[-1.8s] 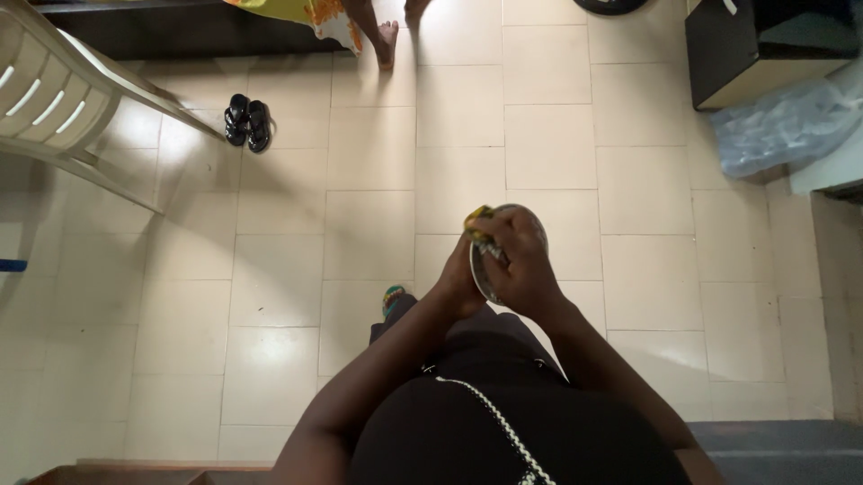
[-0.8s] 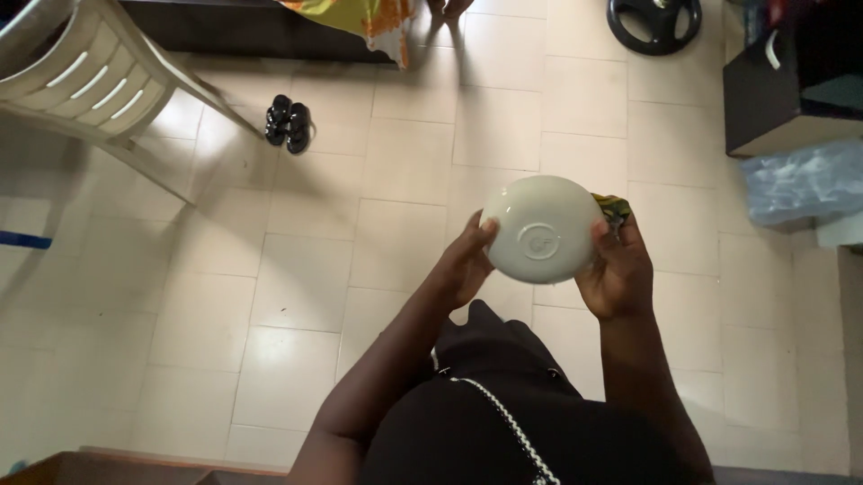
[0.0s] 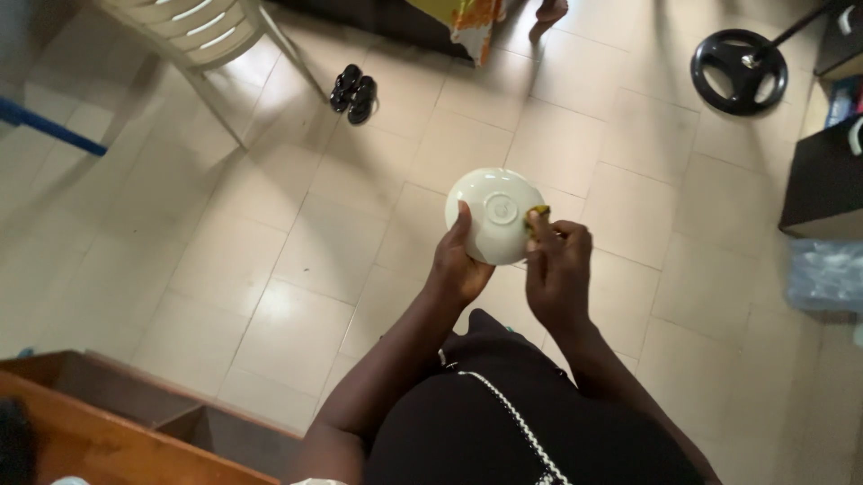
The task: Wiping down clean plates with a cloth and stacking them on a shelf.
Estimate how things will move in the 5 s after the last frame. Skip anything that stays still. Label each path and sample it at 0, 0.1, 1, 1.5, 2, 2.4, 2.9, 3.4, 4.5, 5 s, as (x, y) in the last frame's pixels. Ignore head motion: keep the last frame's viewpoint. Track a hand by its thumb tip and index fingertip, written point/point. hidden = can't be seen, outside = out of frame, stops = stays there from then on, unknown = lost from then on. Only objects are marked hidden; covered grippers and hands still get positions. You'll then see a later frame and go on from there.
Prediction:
white saucer with blue pattern: (495, 216) (482, 214) (478, 242) (497, 236) (528, 246) (523, 243) (504, 223) (513, 215) (512, 220) (542, 249)
yellow and grey patterned cloth: (537, 218) (516, 227) (475, 202) (469, 233) (553, 202) (564, 219) (515, 245) (535, 238) (523, 246) (537, 227)
left hand: (458, 204)/(496, 200) (443, 204)/(483, 198) (476, 238)/(488, 223) (495, 255)/(500, 242) (526, 273)/(538, 250) (516, 249)/(528, 230) (486, 215)/(502, 209) (482, 205)/(508, 196) (480, 203)/(510, 207) (511, 226)/(545, 236)
right hand: (535, 243)/(535, 212) (512, 251)/(509, 221) (475, 206)/(470, 191) (478, 250)/(464, 227) (556, 212)/(550, 198) (570, 227)/(568, 215) (521, 266)/(522, 239) (533, 256)/(529, 239) (518, 269)/(513, 249) (528, 249)/(526, 229)

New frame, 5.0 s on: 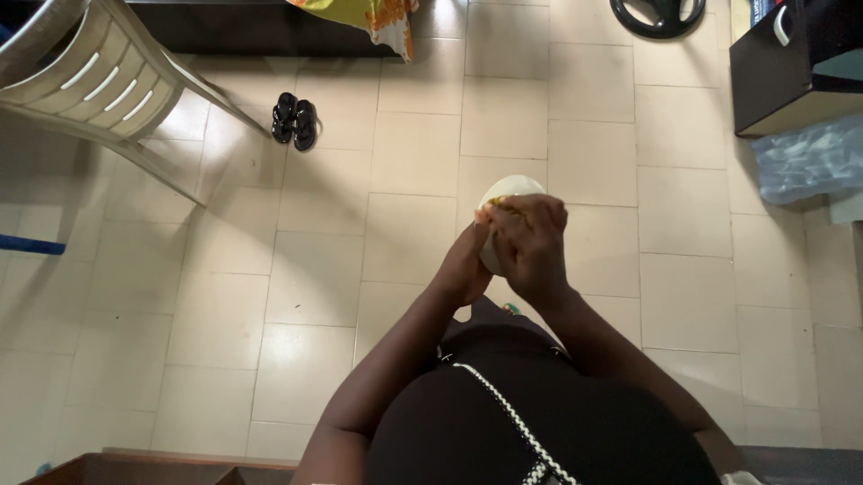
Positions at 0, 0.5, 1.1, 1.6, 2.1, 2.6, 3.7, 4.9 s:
white saucer with blue pattern: (511, 222) (511, 223) (493, 201) (501, 221) (495, 210) (505, 209) (514, 223) (508, 215)
yellow and grey patterned cloth: (496, 205) (555, 178) (487, 218) (512, 200) (531, 221) (502, 233) (501, 219) (553, 188)
left hand: (473, 211)/(511, 208) (481, 214)/(506, 215) (454, 199)/(489, 193) (486, 222)/(501, 209) (467, 202)/(493, 191) (460, 194)/(507, 196) (463, 205)/(520, 214) (492, 212)/(508, 217)
right hand: (495, 229)/(486, 211) (560, 188)/(554, 172) (494, 243)/(481, 222) (516, 212)/(511, 195) (526, 221)/(526, 203) (499, 250)/(497, 232) (513, 239)/(505, 219) (558, 192)/(554, 188)

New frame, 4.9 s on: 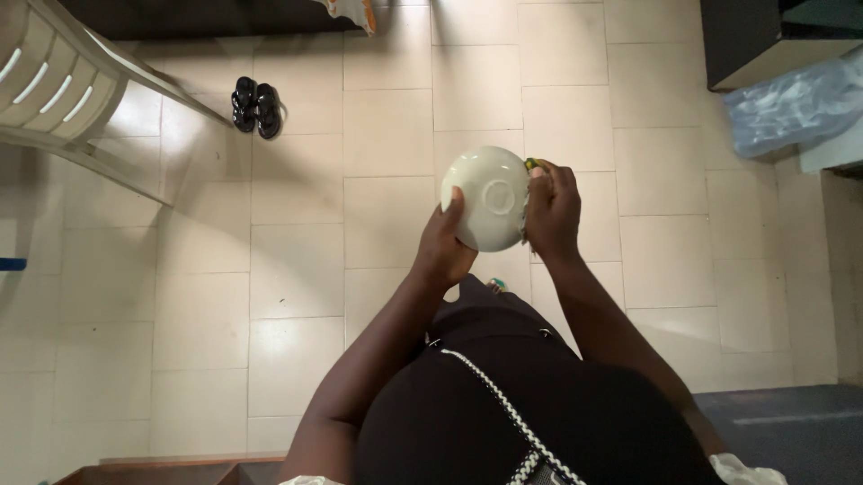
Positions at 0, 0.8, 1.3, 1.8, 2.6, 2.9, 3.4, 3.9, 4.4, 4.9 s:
white saucer with blue pattern: (487, 198) (484, 180) (482, 201) (477, 202) (472, 212) (486, 198) (462, 232) (414, 264) (423, 263) (389, 273)
yellow and grey patterned cloth: (531, 167) (468, 210) (488, 145) (521, 215) (521, 239) (521, 248) (528, 258) (443, 213) (384, 274) (391, 321)
left hand: (471, 196)/(487, 199) (409, 177)/(484, 172) (456, 196)/(485, 193) (439, 204)/(473, 197) (506, 262)/(498, 207) (469, 225)/(414, 170) (401, 238)/(449, 212) (363, 288)/(398, 246) (370, 281)/(421, 237) (335, 296)/(379, 254)
right hand: (537, 172)/(532, 167) (463, 234)/(447, 209) (491, 157)/(485, 144) (529, 171)/(508, 171) (508, 193)/(485, 196) (515, 187)/(498, 190) (482, 208)/(477, 220) (451, 218)/(436, 180) (410, 285)/(386, 269) (418, 317)/(399, 324)

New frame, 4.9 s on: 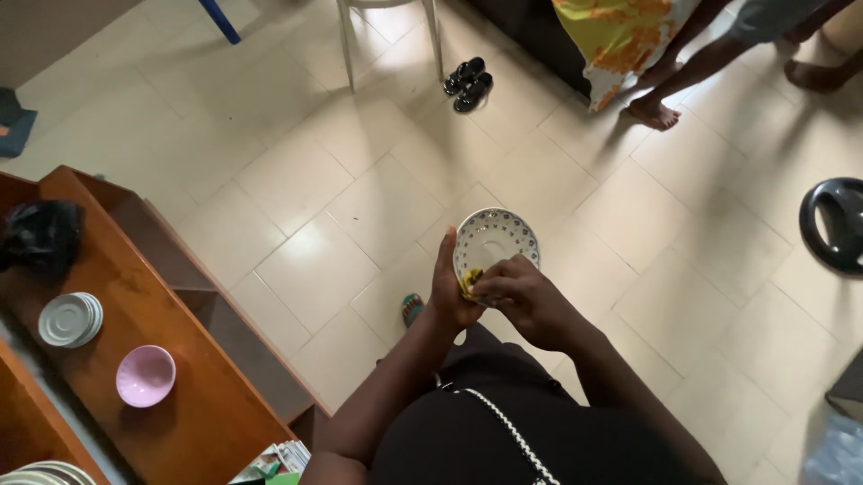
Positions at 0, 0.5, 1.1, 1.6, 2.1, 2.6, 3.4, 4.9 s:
white saucer with blue pattern: (496, 252) (479, 255) (452, 235) (458, 216) (460, 230) (479, 247) (479, 239) (489, 251)
yellow and grey patterned cloth: (473, 283) (485, 211) (423, 263) (506, 207) (474, 231) (501, 218) (477, 238) (522, 223)
left hand: (445, 229)/(502, 233) (439, 223)/(493, 223) (395, 222)/(457, 219) (402, 198)/(457, 184) (411, 226)/(456, 203) (429, 245)/(470, 218) (424, 221)/(485, 210) (474, 257)/(490, 212)
right hand: (495, 300)/(477, 291) (486, 224)/(488, 189) (437, 281)/(412, 267) (503, 229)/(494, 204) (496, 243)/(483, 225) (498, 232)/(493, 207) (493, 246)/(484, 224) (517, 223)/(530, 209)

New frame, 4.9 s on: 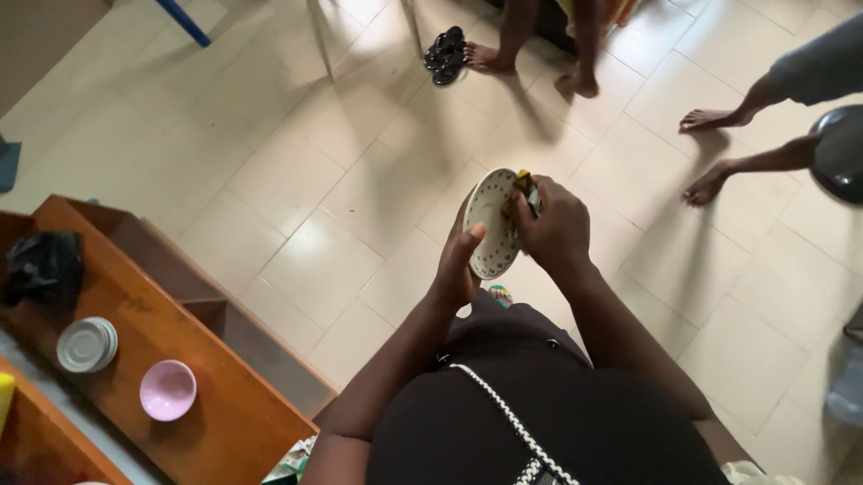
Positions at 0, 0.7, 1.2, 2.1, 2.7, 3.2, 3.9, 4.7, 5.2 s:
white saucer with blue pattern: (492, 224) (506, 215) (472, 206) (507, 221) (468, 216) (472, 220) (470, 215) stops
yellow and grey patterned cloth: (522, 193) (516, 247) (521, 257) (474, 236) (496, 253) (486, 201) (492, 214) (482, 249) (500, 218)
left hand: (479, 230)/(488, 186) (500, 235)/(496, 180) (438, 206)/(467, 188) (440, 213)/(507, 207) (410, 209)/(457, 187) (419, 208)/(467, 186) (416, 210)/(460, 184) (419, 207)/(465, 185) (421, 204)/(464, 182)
right hand: (516, 193)/(528, 178) (520, 228)/(514, 243) (515, 256)/(505, 248) (492, 245)/(469, 234) (508, 270)/(503, 270) (500, 212)/(493, 187) (509, 218)/(502, 197) (496, 262)/(479, 240) (510, 229)/(505, 205)

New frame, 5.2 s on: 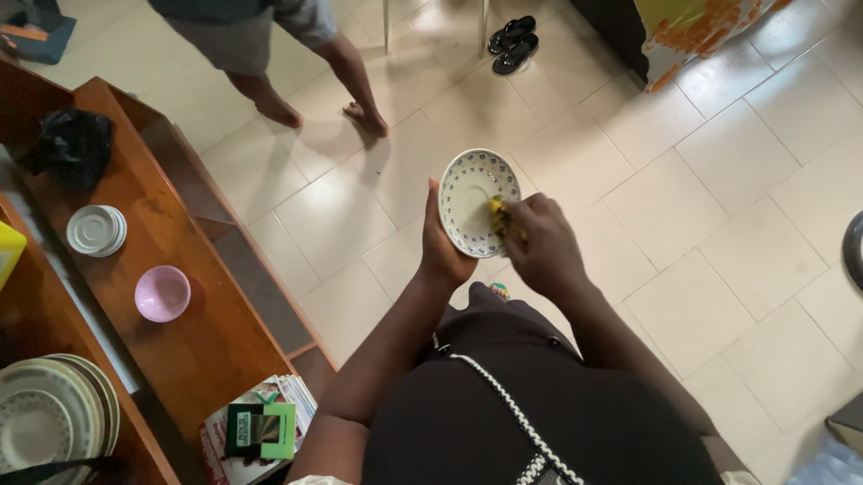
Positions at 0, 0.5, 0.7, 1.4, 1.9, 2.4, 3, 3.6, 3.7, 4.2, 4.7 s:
white saucer with blue pattern: (479, 203) (489, 203) (495, 211) (498, 213) (517, 238) (516, 231) (491, 200) (505, 219) (503, 217) (503, 200) (519, 215)
yellow and grey patterned cloth: (503, 217) (480, 233) (515, 178) (488, 261) (530, 189) (549, 220) (527, 265) (524, 211) (524, 215) (513, 264) (531, 195)
left hand: (428, 184)/(476, 172) (440, 183)/(498, 182) (452, 182)/(506, 177) (450, 183)/(504, 185) (492, 196)/(537, 206) (482, 194)/(533, 204) (445, 177)/(492, 172) (463, 189)/(514, 188) (459, 187)/(509, 185) (454, 175)/(505, 169) (477, 183)/(535, 187)
right hand: (510, 231)/(510, 205) (488, 254)/(475, 237) (526, 189)/(525, 162) (502, 269)/(481, 256) (531, 209)/(537, 174) (547, 218)/(573, 214) (525, 257)/(528, 248) (534, 221)/(527, 189) (533, 224)/(529, 193) (518, 257)/(527, 251) (537, 204)/(545, 179)

